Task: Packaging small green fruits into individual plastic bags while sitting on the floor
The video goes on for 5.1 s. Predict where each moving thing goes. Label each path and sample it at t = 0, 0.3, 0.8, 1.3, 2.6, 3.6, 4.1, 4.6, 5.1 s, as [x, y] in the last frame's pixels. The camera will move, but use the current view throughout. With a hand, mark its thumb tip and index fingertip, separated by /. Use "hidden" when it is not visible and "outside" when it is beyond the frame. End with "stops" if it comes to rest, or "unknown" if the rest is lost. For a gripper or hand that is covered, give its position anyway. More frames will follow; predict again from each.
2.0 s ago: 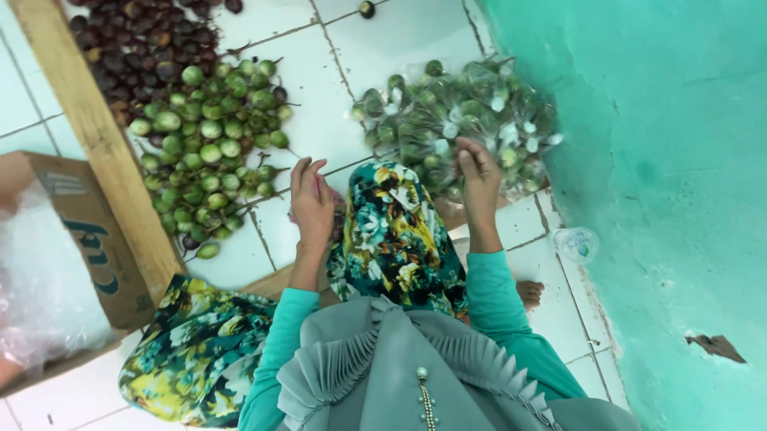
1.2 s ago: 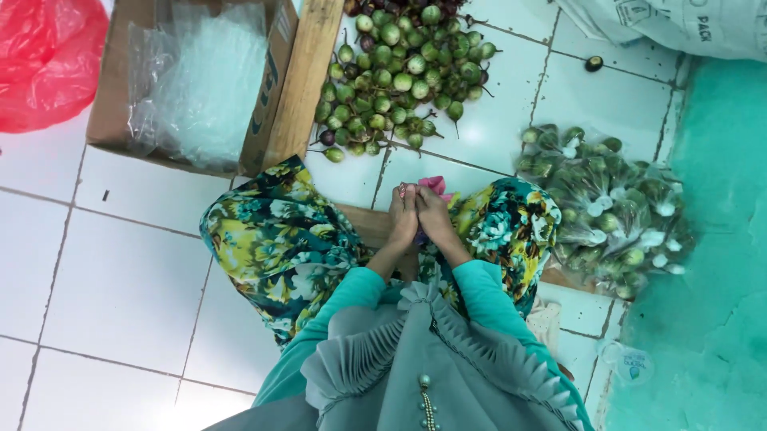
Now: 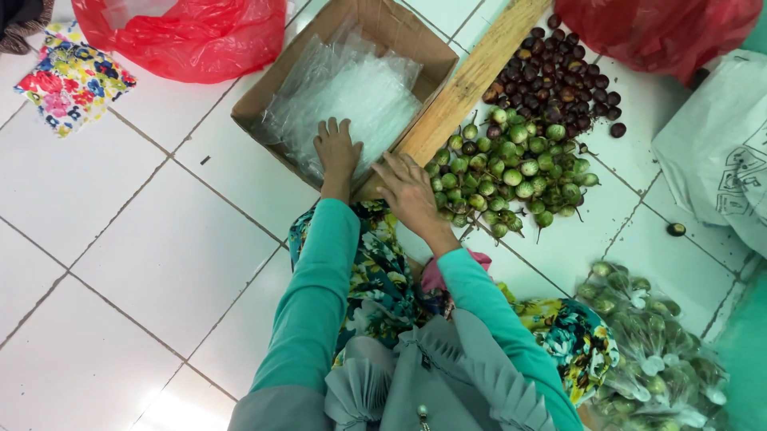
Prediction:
pink patterned cloth: [446, 271] [446, 271] [471, 275] [540, 283] [586, 299] [573, 300] [599, 299] [581, 281] [581, 281]
small clear plastic bag: hidden [346, 115] [458, 190] [452, 291] [479, 264] [479, 264] [479, 264] [479, 264] [446, 249]
small round green fruit: hidden hidden hidden hidden [508, 259] [494, 244] [487, 236] [508, 258] [535, 262]
left hand: [360, 145]/[346, 122] [352, 131]/[353, 123] [430, 189]/[426, 191] [417, 274]/[436, 264] [517, 279]/[526, 260] [531, 272]/[522, 264] [506, 240]/[494, 240] [521, 253]/[510, 263] [460, 279]/[458, 277]
right hand: [377, 186]/[373, 165] [378, 189]/[364, 164] [440, 295]/[442, 272] [558, 289]/[559, 279] [569, 296]/[565, 276] [558, 275]/[554, 264] [604, 279]/[609, 275] [546, 270]/[545, 261] [569, 273]/[565, 268]

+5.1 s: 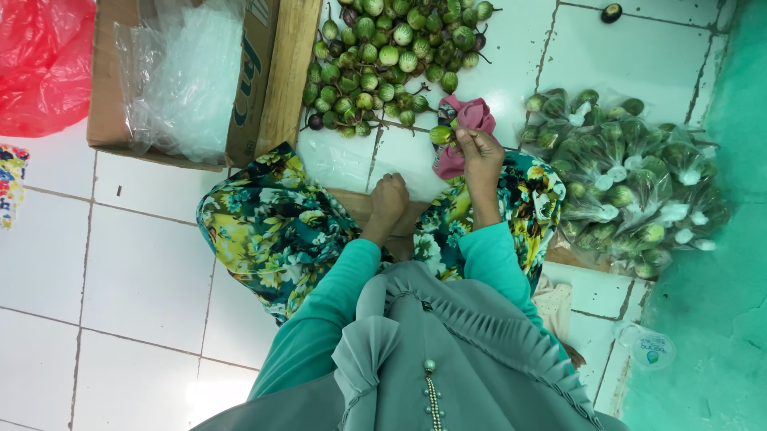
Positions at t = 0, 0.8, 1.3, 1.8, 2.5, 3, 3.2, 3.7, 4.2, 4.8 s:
pink patterned cloth: [463, 132] [463, 132] [463, 132] [463, 132] [465, 126] [403, 149] [410, 147] [429, 148] [499, 119] [486, 126]
small clear plastic bag: [360, 165] [373, 174] [358, 189] [343, 211] [348, 173] stops
small round green fruit: [440, 135] [396, 170] hidden hidden [348, 174] stops
small round green fruit: hidden hidden hidden hidden hidden hidden hidden hidden [421, 143] [444, 143]
left hand: [402, 187]/[397, 186] [388, 167]/[388, 167] [348, 171]/[353, 175] [333, 198]/[336, 199] [362, 121]/[357, 106] [405, 142]/[403, 133] [417, 155]/[418, 146] [425, 143]/[433, 145] [417, 132]/[420, 143] [430, 124]/[428, 134]
right hand: [460, 130]/[457, 127] [402, 163]/[399, 157] [386, 187]/[380, 183] [384, 227]/[375, 214] [459, 140]/[463, 120] [408, 158]/[413, 127] [417, 155]/[417, 132] [429, 159]/[445, 125] [496, 124]/[515, 107] [434, 148]/[439, 123]

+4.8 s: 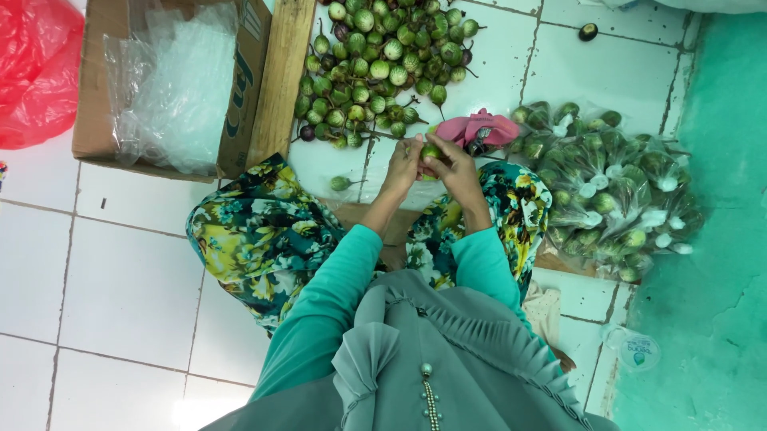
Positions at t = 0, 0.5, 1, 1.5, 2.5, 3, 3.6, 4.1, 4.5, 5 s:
pink patterned cloth: [476, 132] [476, 132] [476, 132] [476, 132] [476, 132] [476, 132] [456, 140] [454, 145] [457, 135] [402, 161]
small clear plastic bag: [375, 186] [382, 188] [389, 191] [355, 197] [333, 188] [355, 197] [393, 197] stops
small round green fruit: [431, 152] [462, 142] [402, 165] [382, 172] [373, 176] [390, 183] [406, 190] stops
small round green fruit: hidden hidden hidden hidden hidden hidden hidden [333, 117] [333, 118] [366, 134]
left hand: [418, 134]/[417, 144] [437, 194]/[443, 187] [388, 170]/[379, 166] [370, 191]/[362, 188] [340, 187]/[333, 188] [353, 213]/[347, 210] [345, 125]/[330, 119] [342, 120]/[323, 121] [338, 126]/[324, 123] [410, 163]/[402, 136]
right hand: [423, 157]/[427, 133] [462, 137]/[466, 127] [409, 162]/[418, 129] [381, 164]/[386, 131] [364, 185]/[347, 177] [373, 179]/[357, 181] [460, 140]/[458, 126] [449, 151]/[454, 134] [459, 135]/[461, 127] [400, 155]/[413, 125]

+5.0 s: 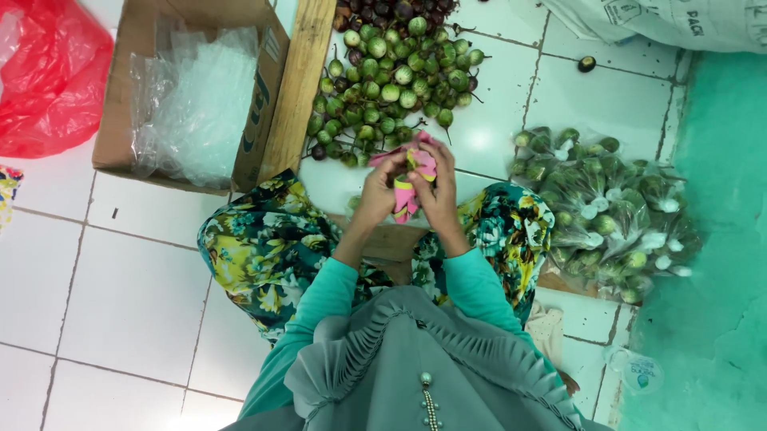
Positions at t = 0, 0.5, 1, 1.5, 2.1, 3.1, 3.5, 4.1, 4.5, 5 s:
pink patterned cloth: [411, 177] [461, 180] [440, 173] [487, 151] stops
small clear plastic bag: [389, 217] [389, 217] [389, 217] [389, 217] [390, 210] [395, 194] [367, 202] [365, 206] [376, 198] [382, 196]
small round green fruit: [376, 151] [419, 171] [429, 194] [402, 173] [472, 164] [405, 181] [364, 200] [380, 222] [390, 188] [389, 179]
left hand: [418, 179]/[412, 153] [414, 186]/[419, 158] [432, 186]/[423, 167] [395, 167]/[399, 155] [441, 215]/[459, 202] [394, 196]/[394, 193] [358, 190]/[357, 185] [356, 192]/[358, 189] [359, 193]/[364, 197] [365, 199]/[364, 208]
right hand: [409, 171]/[422, 144] [504, 148]/[476, 136] [443, 160]/[446, 176] [477, 151]/[492, 148] [494, 150]/[492, 150] [421, 164]/[419, 159] [365, 188]/[364, 184] [382, 193]/[382, 200] [402, 163]/[401, 164] [408, 156]/[405, 158]

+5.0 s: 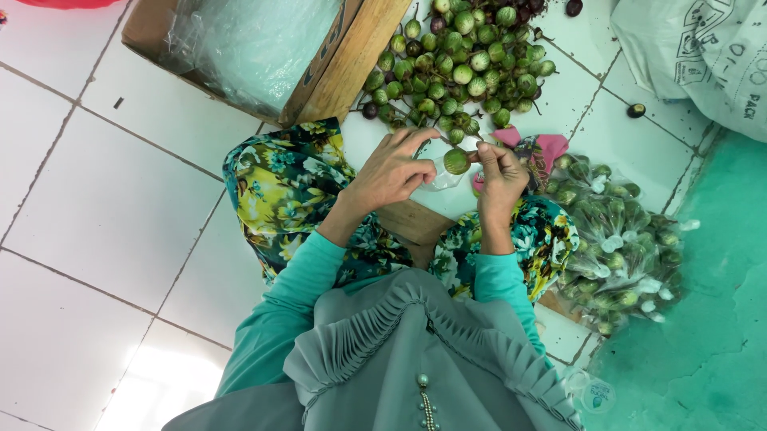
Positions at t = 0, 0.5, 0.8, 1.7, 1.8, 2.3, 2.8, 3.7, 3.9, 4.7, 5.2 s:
small clear plastic bag: [437, 175] [429, 178] [442, 178] [429, 159] [429, 160] [430, 159] [465, 211] [471, 217] [471, 219] [465, 230] [453, 241]
small round green fruit: [455, 160] [446, 173] [445, 179] [419, 168] [424, 168] hidden hidden hidden hidden hidden hidden
left hand: [424, 173]/[422, 182] [425, 168]/[424, 174] [436, 173]/[436, 179] [422, 144]/[429, 144] [415, 141]/[422, 142] [415, 181]/[413, 134] [465, 231]/[464, 221] [467, 246]/[447, 259] [464, 245]/[461, 255] [443, 235]/[438, 259] [445, 244]/[431, 259]
right hand: [484, 144]/[479, 145] [465, 166]/[464, 160] [450, 168]/[452, 162] [447, 170]/[459, 168] [443, 167]/[456, 166] [431, 170]/[442, 168] [456, 174]/[466, 169] [462, 199]/[467, 201] [484, 191]/[486, 198] [486, 213]/[490, 207] [461, 233]/[456, 234]

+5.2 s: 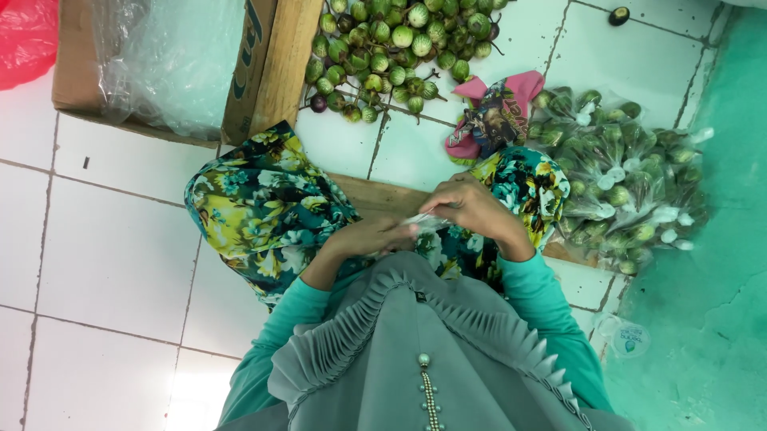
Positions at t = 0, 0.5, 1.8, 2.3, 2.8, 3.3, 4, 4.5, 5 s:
small clear plastic bag: [419, 224] [407, 217] [406, 209] [397, 186] [397, 183] [395, 183] [396, 182] [402, 180] [512, 174]
left hand: [418, 227]/[413, 243] [402, 215]/[401, 235] [406, 211]/[407, 201] [392, 176]/[400, 168] [398, 184]/[395, 178] [394, 177]/[390, 176] [394, 182]/[399, 175] [396, 195]/[408, 170] [490, 192]/[517, 172]
right hand: [429, 213]/[423, 215] [419, 225]/[422, 217] [403, 189]/[400, 190] [396, 181]/[395, 176] [402, 176]/[398, 176] [402, 184]/[401, 156] [394, 185]/[398, 165] [409, 173]/[411, 167] [518, 164]/[517, 157]

